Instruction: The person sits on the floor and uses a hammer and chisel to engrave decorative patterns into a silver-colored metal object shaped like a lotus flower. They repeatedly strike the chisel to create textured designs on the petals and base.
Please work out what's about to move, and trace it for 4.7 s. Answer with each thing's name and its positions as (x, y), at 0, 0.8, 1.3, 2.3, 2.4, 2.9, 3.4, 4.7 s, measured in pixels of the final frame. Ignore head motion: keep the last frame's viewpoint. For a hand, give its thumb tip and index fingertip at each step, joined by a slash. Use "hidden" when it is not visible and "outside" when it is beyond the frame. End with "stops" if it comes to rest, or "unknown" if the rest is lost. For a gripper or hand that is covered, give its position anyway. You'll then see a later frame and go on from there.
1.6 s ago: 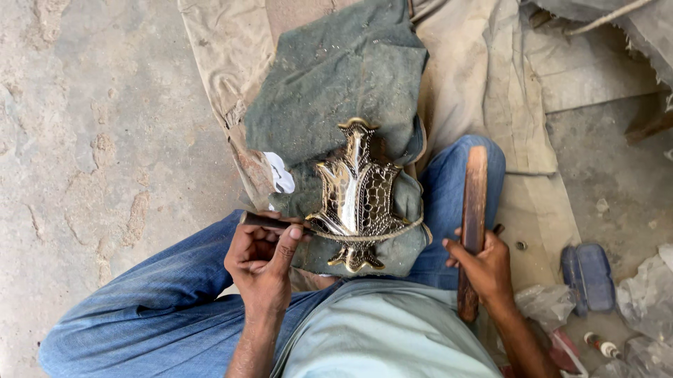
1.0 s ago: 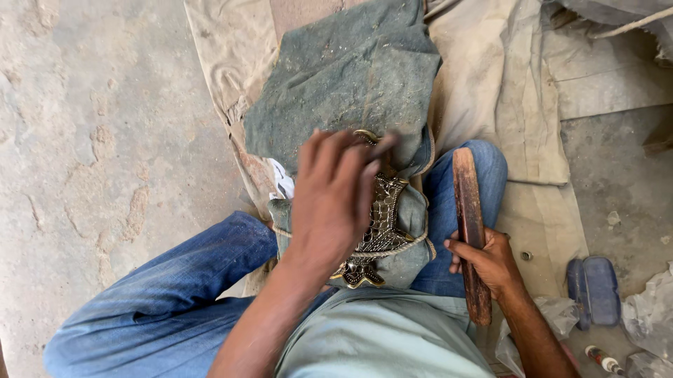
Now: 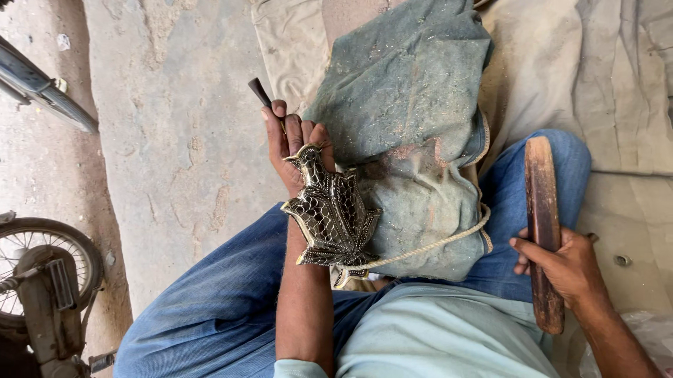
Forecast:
engraved lotus-shaped metal vase: (330, 215) (394, 195) stops
small dark metal chisel: (267, 103) (360, 75) (356, 194) (341, 201) (339, 197) (310, 191) (350, 179) (388, 149)
wooden mallet stick: (544, 233) (551, 233) (545, 196) outside outside (531, 346) (655, 292) (526, 147)
left hand: (259, 108)/(277, 107) (357, 93)/(360, 78) (355, 208)/(353, 193) (344, 206)/(339, 190) (341, 207)/(338, 190) (322, 200)/(319, 193) (359, 192)/(352, 170) (381, 160)/(405, 131)
right hand: (516, 242)/(519, 236) (523, 242)/(528, 237) (494, 230)/(505, 201) outside outside outside (606, 314)/(593, 289) (544, 166)/(545, 138)

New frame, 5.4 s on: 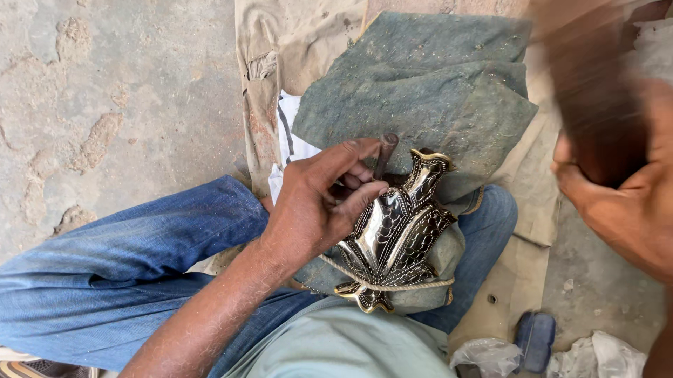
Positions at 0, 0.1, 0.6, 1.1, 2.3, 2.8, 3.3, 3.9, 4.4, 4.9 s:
small dark metal chisel: (384, 159) (380, 156) (374, 171) (356, 162) (406, 147) (426, 197) (420, 205) (401, 203) (429, 190) (431, 203)
wooden mallet stick: (591, 94) (486, 131) (531, 149) (474, 87) (515, 144) (529, 211) (613, 241) (515, 228) (569, 262) (643, 292)
left hand: (382, 192)/(381, 145) (382, 191)/(379, 143) (379, 192)/(374, 158) (374, 182)/(352, 160) (401, 183)/(407, 136) (410, 209)/(445, 181) (398, 216)/(439, 195) (392, 208)/(420, 198) (409, 207)/(449, 179) (408, 213)/(454, 192)
right hand: (550, 155)/(560, 115) (551, 156)/(546, 102) (587, 202)/(589, 148) (585, 118)/(570, 56) (571, 189)/(553, 132) (545, 241)/(563, 222) (539, 243)/(558, 236) (554, 250)/(560, 246) (496, 296)/(516, 284) (515, 290)/(548, 278)

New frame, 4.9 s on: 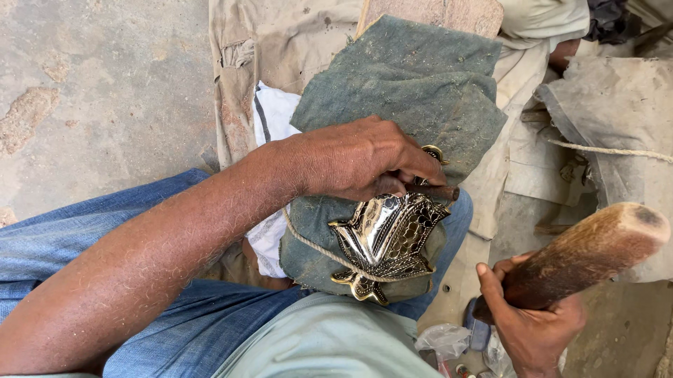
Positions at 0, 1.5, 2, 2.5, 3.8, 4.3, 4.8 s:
small dark metal chisel: (429, 191) (424, 154) (415, 143) (384, 127) (424, 150) (431, 193) (432, 174)
wooden mallet stick: (573, 262) (585, 153) (543, 117) (624, 135) (545, 160) (511, 236) (536, 231)
left hand: (406, 200)/(451, 182) (402, 173)/(433, 139) (397, 170)/(420, 127) (385, 156)/(385, 122) (407, 175)/(429, 130) (414, 199)/(452, 176) (412, 192)/(451, 160)
right hand: (479, 269)/(505, 257) (525, 219)/(542, 189) (528, 198)/(536, 158) (549, 165)/(576, 119) (557, 205)/(574, 163) (505, 251)/(531, 239) (502, 283)/(531, 259)

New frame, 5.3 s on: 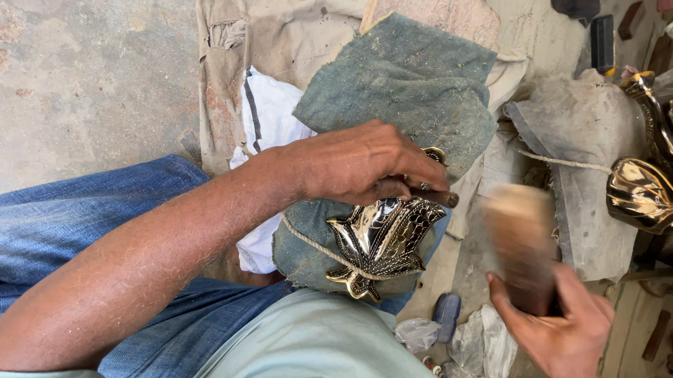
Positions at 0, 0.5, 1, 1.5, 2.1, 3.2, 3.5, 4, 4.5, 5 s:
small dark metal chisel: (429, 195) (437, 184) (445, 177) (437, 195) (441, 171) (368, 136) (380, 134) (416, 148) (437, 193) (442, 181)
wooden mallet stick: (523, 252) (555, 237) (588, 289) (573, 273) (522, 201) (499, 40) (472, 102) (515, 146) (517, 213) (583, 256)
left hand: (412, 203)/(452, 190) (418, 198)/(449, 177) (421, 196)/(448, 166) (421, 205)/(463, 187) (421, 187)/(460, 154) (384, 160)/(361, 145) (390, 163)/(377, 134) (408, 177)/(420, 133) (420, 203)/(458, 179) (420, 201)/(458, 169)
right hand: (503, 280)/(534, 269) (495, 272)/(511, 253) (522, 295)/(546, 272) (497, 283)/(522, 276) (523, 262)/(537, 239) (537, 95)/(495, 50) (524, 115)/(488, 71) (553, 187)/(564, 165) (518, 236)/(530, 231) (516, 264)/(544, 247)

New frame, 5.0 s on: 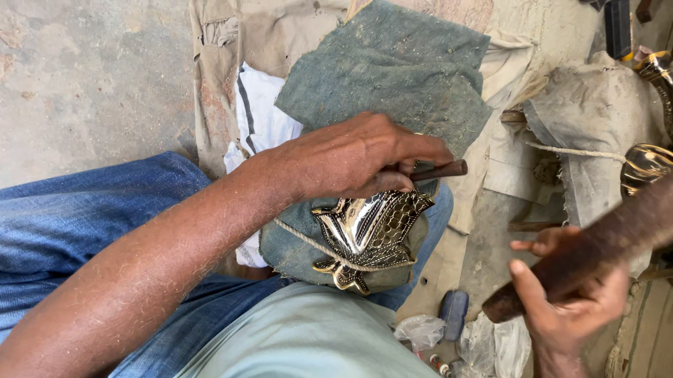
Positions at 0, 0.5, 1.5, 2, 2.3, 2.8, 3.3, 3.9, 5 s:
small dark metal chisel: (435, 172) (438, 187) (407, 150) (434, 187) (421, 101) (423, 139) (420, 148) (407, 121) (385, 116)
wooden mallet stick: (589, 252) (562, 245) (515, 158) (520, 227) (562, 276) (504, 233) (570, 162) (532, 83) (545, 68)
left hand: (413, 194)/(452, 160) (418, 200)/(459, 174) (403, 174)/(408, 133) (410, 190)/(460, 173) (404, 145)/(428, 106) (402, 165)/(432, 120) (402, 168)/(439, 131) (398, 152)/(412, 105) (390, 151)/(384, 111)
right hand: (517, 260)/(547, 242) (500, 285)/(522, 274) (554, 205)/(569, 185) (498, 263)/(521, 252) (482, 262)/(502, 256) (473, 261)/(484, 232) (559, 213)/(584, 190) (576, 171)/(562, 119) (563, 133)/(545, 78)

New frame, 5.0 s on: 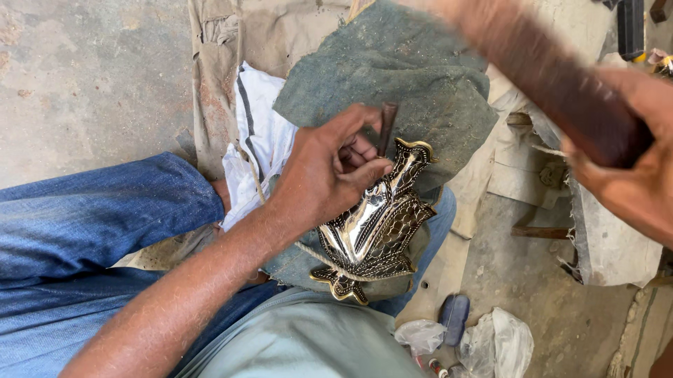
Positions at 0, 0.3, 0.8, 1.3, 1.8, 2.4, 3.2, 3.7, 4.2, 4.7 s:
small dark metal chisel: (385, 131) (412, 137) (436, 169) (434, 186) (402, 109) (402, 158) (335, 164) (345, 160) (353, 154) (363, 143)
wooden mallet stick: (552, 82) (533, 151) (590, 258) (572, 239) (559, 351) (579, 298) (408, 97) (392, 110) (407, 102) (456, 70)
left hand: (389, 166)/(383, 126) (399, 172)/(417, 124) (416, 190)/(462, 154) (406, 198)/(453, 177) (395, 151)/(413, 104) (389, 182)/(400, 143) (359, 179)/(336, 176) (366, 181)/(345, 165) (373, 181)/(355, 157) (382, 174)/(366, 153)
right hand: (570, 148)/(551, 92) (568, 200)/(582, 159) (507, 277)/(533, 238) (506, 278)/(534, 258) (489, 311)/(534, 310) (490, 292)/(529, 264) (522, 124)/(484, 27) (494, 125)/(443, 47) (519, 124)/(473, 58) (528, 137)/(506, 74)

